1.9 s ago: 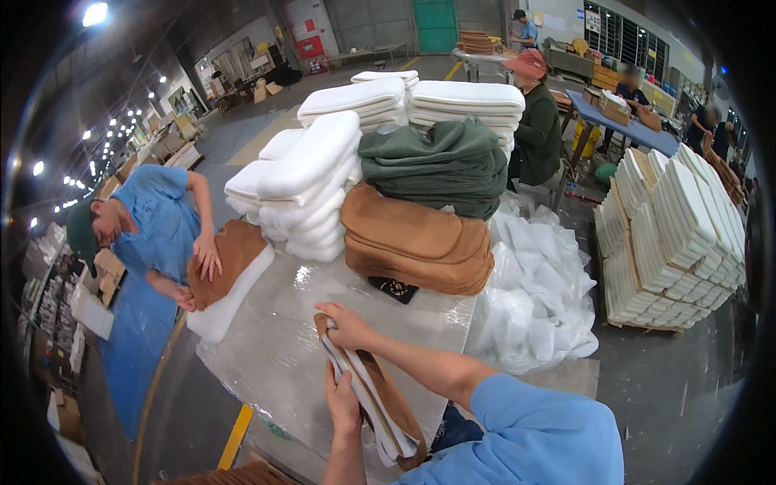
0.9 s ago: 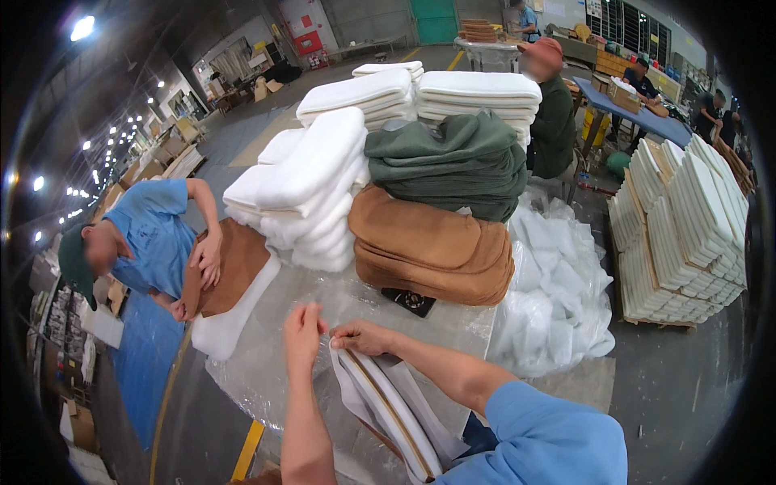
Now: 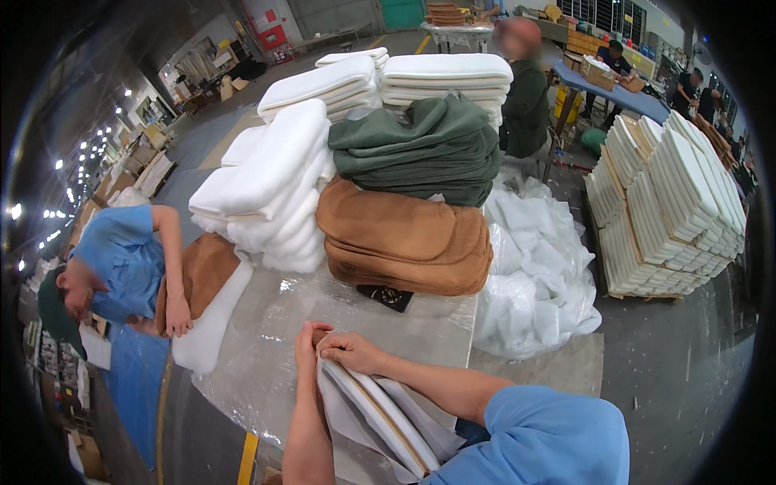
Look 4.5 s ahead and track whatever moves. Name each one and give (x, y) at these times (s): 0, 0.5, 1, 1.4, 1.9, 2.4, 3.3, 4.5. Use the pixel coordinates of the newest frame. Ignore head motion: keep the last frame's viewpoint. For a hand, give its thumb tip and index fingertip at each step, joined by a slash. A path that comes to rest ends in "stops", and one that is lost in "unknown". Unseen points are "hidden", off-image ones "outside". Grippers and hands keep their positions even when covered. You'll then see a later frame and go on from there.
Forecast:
padded panel with brown fabric cover: (383, 416) (375, 413) (371, 421) (387, 402) (407, 402) (417, 404) (408, 402) (375, 406)
left hand: (303, 320)/(321, 322) (269, 414)/(283, 415) outside/(346, 473) (419, 479)/(383, 450) (376, 326)/(365, 301) (382, 308)/(384, 296) (370, 327)/(382, 334) (364, 484)/(362, 468)
right hand: (321, 355)/(317, 356) (465, 386)/(456, 381) (400, 307)/(386, 327) (382, 269)/(365, 291) (383, 319)/(386, 314) (385, 333)/(398, 334) (366, 313)/(363, 319) (375, 297)/(380, 300)

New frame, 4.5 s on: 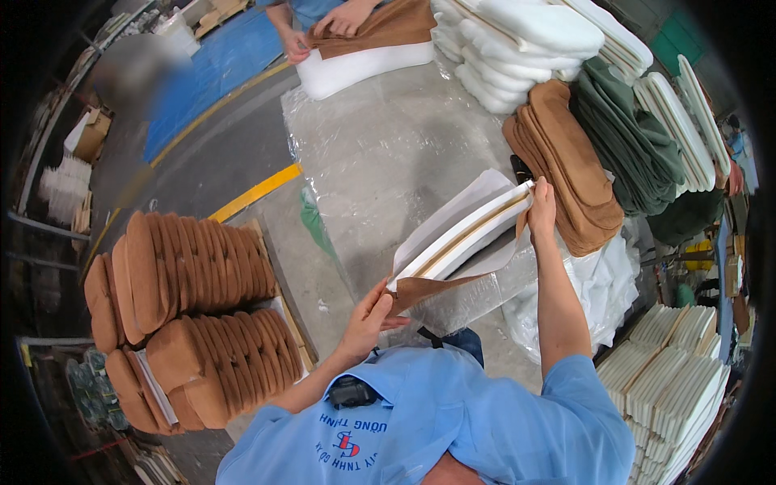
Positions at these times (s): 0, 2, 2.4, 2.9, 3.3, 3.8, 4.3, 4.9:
padded panel with brown fabric cover: (461, 242) (426, 323) (436, 328) (424, 319) (429, 326) (440, 307) (432, 309) (421, 256)
left hand: (386, 295)/(385, 281) (417, 285)/(414, 266) (435, 286)/(421, 278) (408, 282)/(393, 280) (404, 276)/(390, 276) (387, 311)/(391, 298) (336, 288)/(349, 284) (346, 215)/(366, 217)
right hand: (541, 176)/(533, 183) (476, 287)/(478, 275) (470, 285)/(477, 277) (461, 274)/(463, 275) (465, 273)/(465, 273) (434, 322)/(439, 311) (540, 283)/(517, 296) (470, 304)/(477, 280)

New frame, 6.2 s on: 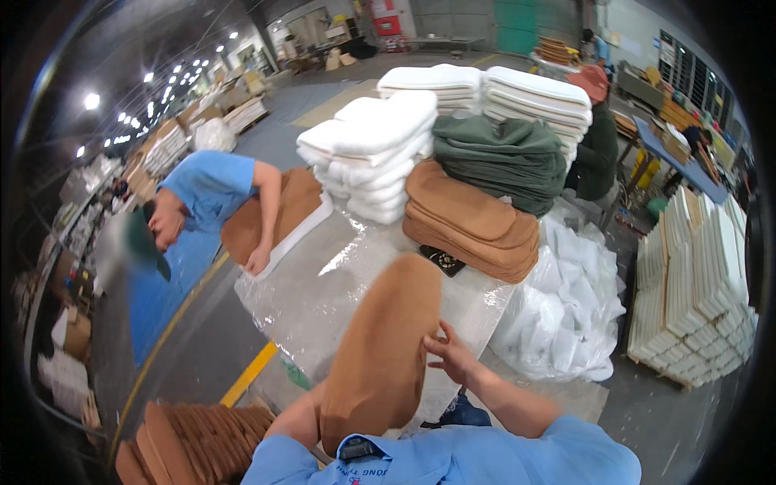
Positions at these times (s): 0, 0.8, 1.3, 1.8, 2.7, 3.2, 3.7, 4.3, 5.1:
padded panel with brown fabric cover: (382, 352) (429, 404) (431, 405) (448, 409) (445, 418) (441, 411) (434, 410) stops
left hand: (395, 345)/(410, 354) (456, 375)/(453, 387) (452, 379)/(445, 381) (482, 370)/(470, 372) (479, 364)/(471, 368) (466, 369)/(457, 371) (446, 367)/(435, 372) (426, 377)/(420, 379) (403, 372)/(395, 381)
right hand: (423, 340)/(438, 321) (466, 382)/(461, 374) (465, 376)/(460, 372) (470, 369)/(466, 369) (490, 397)/(488, 400) (477, 402)/(473, 407) (474, 404)/(470, 410) (503, 359)/(502, 369) (471, 348)/(467, 357)

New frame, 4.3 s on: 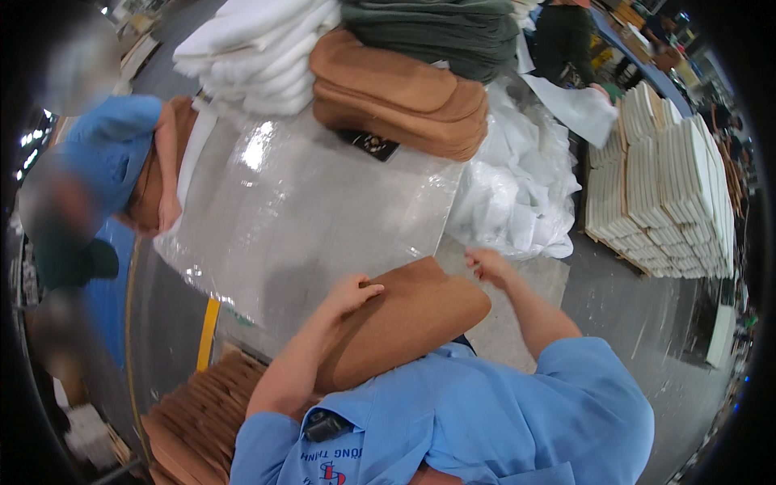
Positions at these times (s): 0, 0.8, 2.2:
padded panel with brown fabric cover: (400, 323) (396, 320) (357, 334)
left hand: (380, 287)/(373, 289) (353, 287)/(346, 298) (292, 351)/(320, 352)
right hand: (464, 250)/(465, 260) (426, 243)/(423, 252) (402, 350)/(383, 322)

